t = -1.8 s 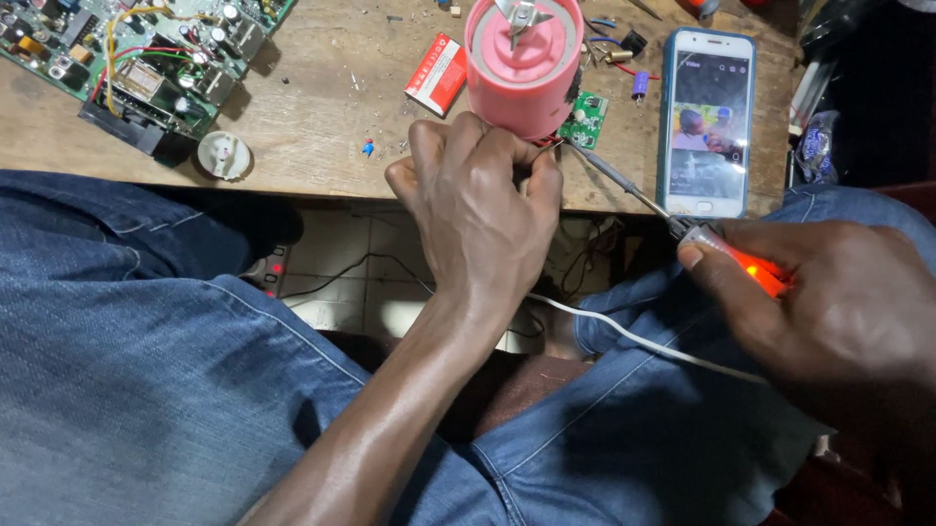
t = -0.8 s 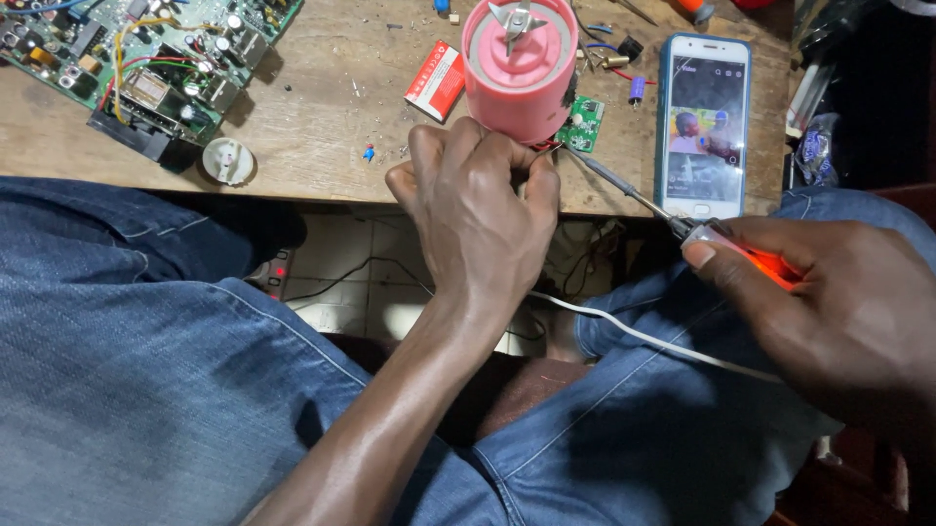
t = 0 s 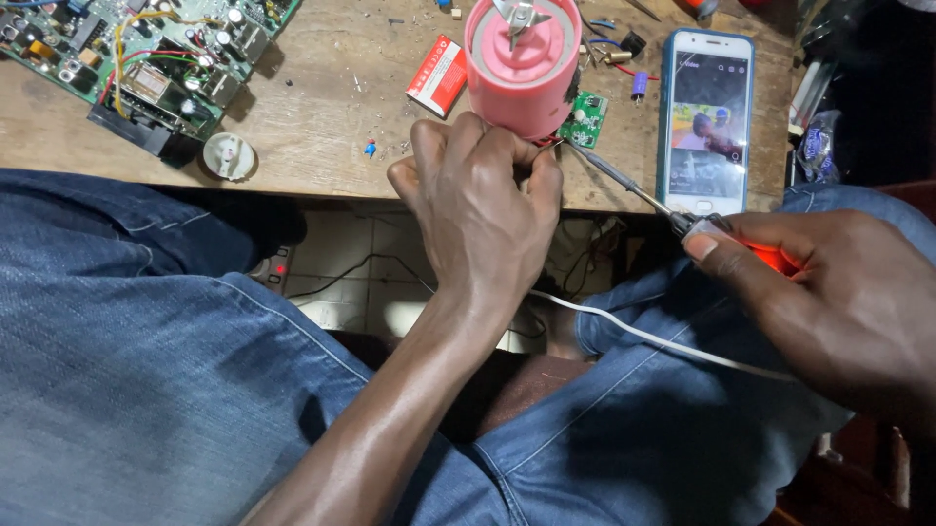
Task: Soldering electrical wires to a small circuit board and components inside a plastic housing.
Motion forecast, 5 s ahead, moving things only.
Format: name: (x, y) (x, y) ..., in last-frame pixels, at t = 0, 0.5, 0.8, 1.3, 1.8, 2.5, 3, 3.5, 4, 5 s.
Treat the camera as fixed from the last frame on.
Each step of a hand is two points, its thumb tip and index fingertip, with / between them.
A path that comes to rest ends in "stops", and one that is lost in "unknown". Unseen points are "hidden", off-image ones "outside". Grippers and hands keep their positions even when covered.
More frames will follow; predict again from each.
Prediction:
right hand: (697, 233)/(761, 310) (696, 232)/(719, 304) (697, 230)/(760, 314) (696, 233)/(753, 315) (694, 234)/(748, 313) (706, 221)/(736, 294) (696, 240)/(716, 295) (699, 239)/(734, 296) stops

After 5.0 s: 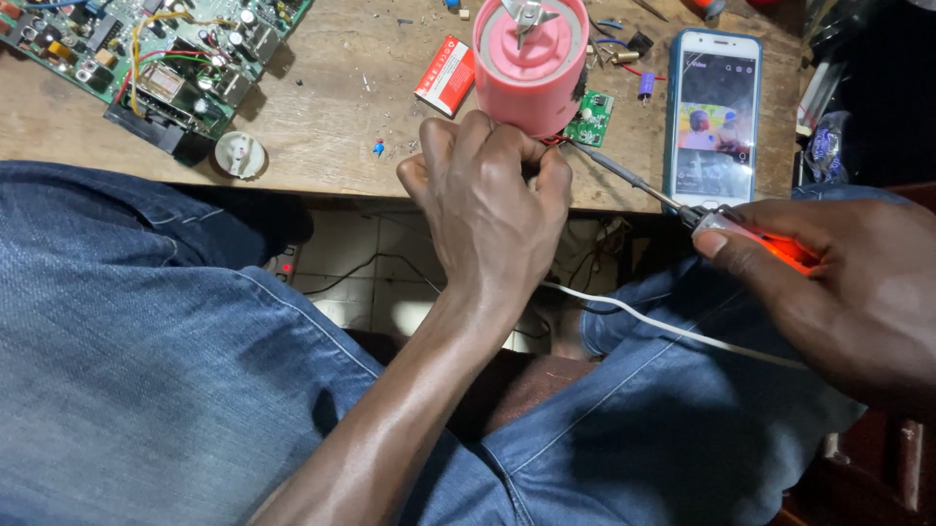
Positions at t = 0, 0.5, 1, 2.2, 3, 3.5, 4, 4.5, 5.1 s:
soldering iron with orange handle: (709, 225) (711, 223) (707, 224) (679, 238) (648, 255) (650, 253) (651, 254) (686, 242) (689, 240)
right hand: (706, 231)/(734, 296) (715, 230)/(712, 248) (705, 236)/(708, 259) (671, 257)/(722, 292) (648, 286)/(682, 304) (647, 288)/(685, 305) (643, 289)/(680, 302) (680, 254)/(722, 319) (682, 252)/(720, 302)

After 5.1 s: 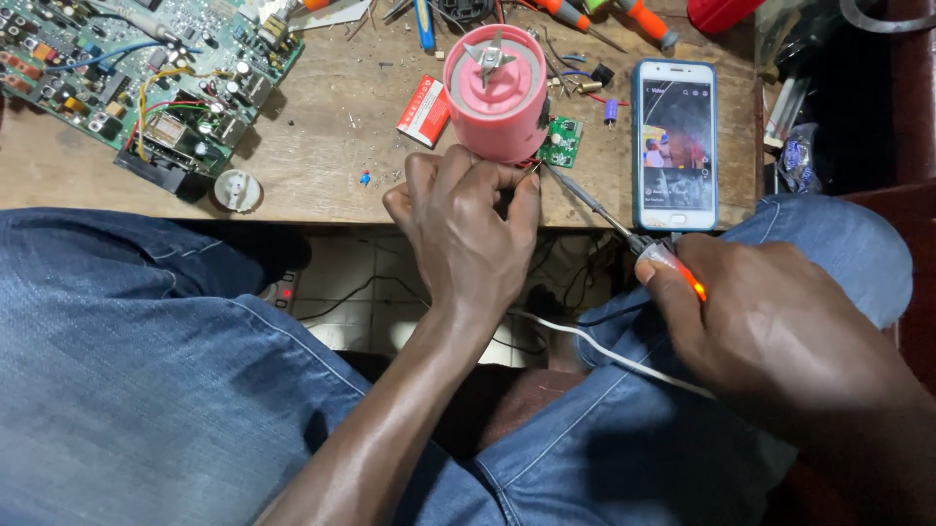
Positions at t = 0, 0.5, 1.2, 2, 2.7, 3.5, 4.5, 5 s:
right hand: (646, 266)/(685, 311) (649, 259)/(685, 295) (656, 263)/(696, 294) (655, 261)/(698, 305) (652, 258)/(694, 305) (649, 260)/(698, 316) (660, 254)/(722, 318) (652, 256)/(711, 320)

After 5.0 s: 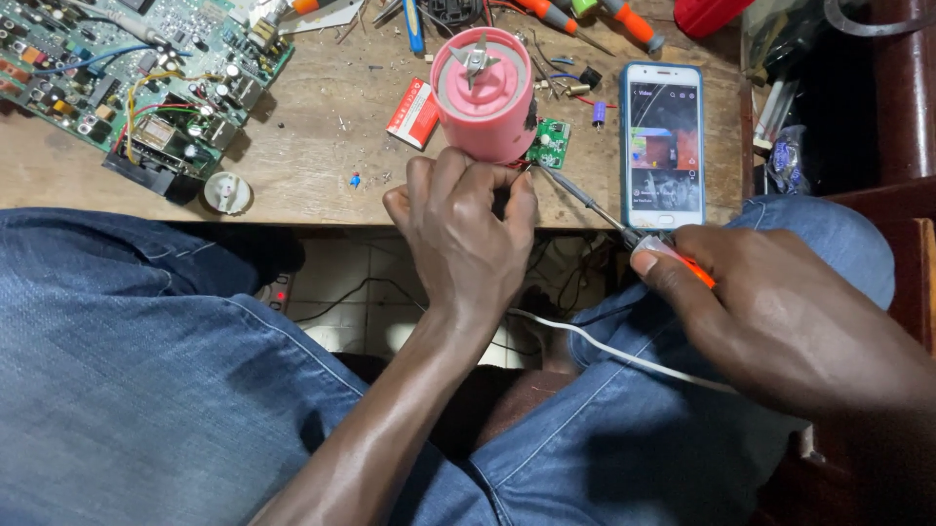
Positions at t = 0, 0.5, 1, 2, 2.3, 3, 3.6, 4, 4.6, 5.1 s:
soldering iron with orange handle: (649, 248) (633, 259) (633, 262) (618, 269) (617, 271) (613, 268) (622, 268) (619, 271) (615, 273) (632, 270)
right hand: (641, 256)/(698, 319) (625, 271)/(667, 318) (624, 267)/(668, 338) (632, 256)/(623, 312) (629, 258)/(627, 319) (618, 267)/(623, 331) (620, 290)/(643, 317) (616, 295)/(640, 321) (602, 302)/(637, 308) (628, 287)/(652, 328)

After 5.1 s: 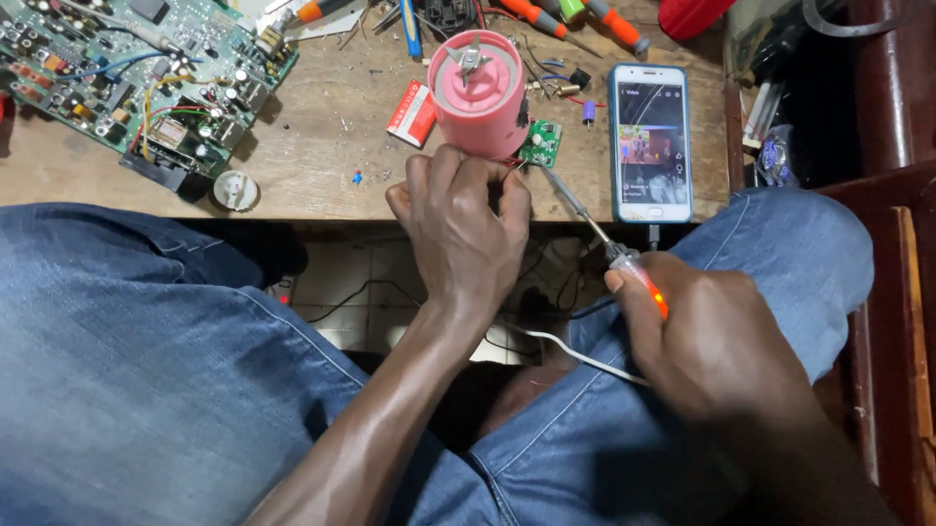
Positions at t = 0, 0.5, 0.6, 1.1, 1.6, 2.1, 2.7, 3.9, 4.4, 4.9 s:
soldering iron with orange handle: (622, 262) (616, 261) (615, 260) (616, 257) (599, 267) (613, 274) (651, 261) (713, 95) (738, 77) (709, 94)
pink blender base with blades: (478, 95) (478, 95) (478, 95) (478, 95) (478, 95) (478, 95) (478, 95) (486, 106) (479, 111) (475, 117)
small green circuit board: (540, 143) (540, 143) (540, 143) (540, 143) (540, 143) (540, 143) (540, 143) (598, 132) (619, 133) (598, 144)
left hand: (510, 180)/(503, 188) (511, 179)/(504, 187) (510, 181)/(504, 188) (511, 181)/(501, 187) (513, 181)/(502, 188) (500, 190)/(489, 191) (398, 146)/(392, 144) (481, 78)/(463, 73) (453, 65)/(494, 75) (459, 69)/(458, 76)
right hand: (618, 278)/(642, 317) (614, 273)/(637, 319) (613, 272)/(636, 323) (612, 278)/(644, 305) (591, 293)/(629, 315) (607, 298)/(644, 321) (644, 279)/(681, 322) (592, 156)/(605, 123) (630, 125)/(673, 144) (612, 139)/(647, 153)

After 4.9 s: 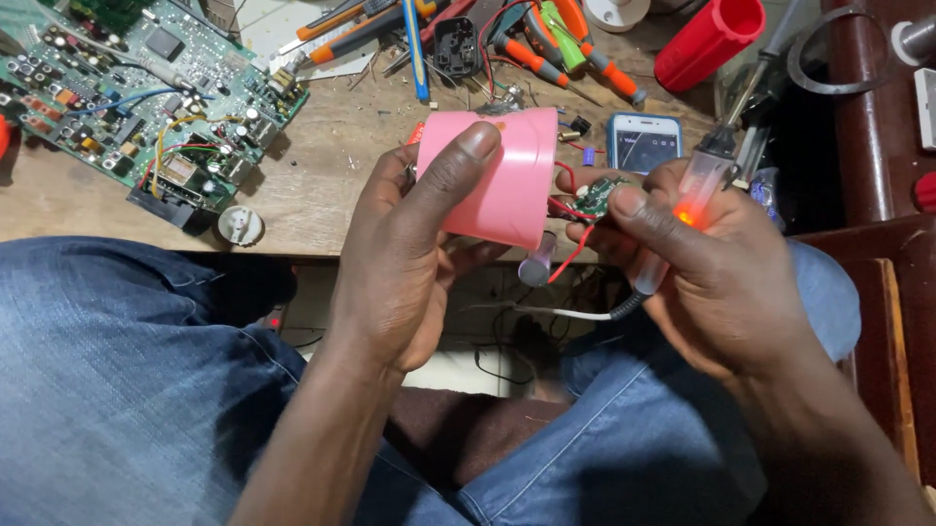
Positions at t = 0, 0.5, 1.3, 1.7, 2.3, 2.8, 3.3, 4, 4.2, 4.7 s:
soldering iron with orange handle: (711, 164) (699, 169) (645, 179) (663, 214) (642, 310) (638, 303) (636, 297) stops
pink blender base with blades: (487, 174) (490, 173) (497, 171) (490, 166) (492, 159) (492, 163) (492, 162) stops
small green circuit board: (601, 196) (591, 196) (569, 183) (556, 181) stops
purple cylindrical battery: (537, 262) (515, 260) hidden hidden hidden hidden hidden hidden hidden hidden
left hand: (479, 139)/(471, 133) (478, 141)/(456, 135) (531, 189)/(451, 128) (524, 191)/(456, 121) (529, 184)/(462, 107) (527, 199)/(474, 109) (516, 193)/(517, 128) (515, 199)/(519, 129) (517, 197)/(522, 127) (516, 192)/(523, 118)
right hand: (618, 199)/(650, 213) (600, 217)/(646, 210) (572, 206)/(578, 190) (603, 242)/(623, 250) (641, 331)/(634, 327) (639, 320)/(672, 371) (635, 311)/(665, 362) (636, 304)/(678, 358) (631, 308)/(645, 352) (633, 305)/(673, 363)

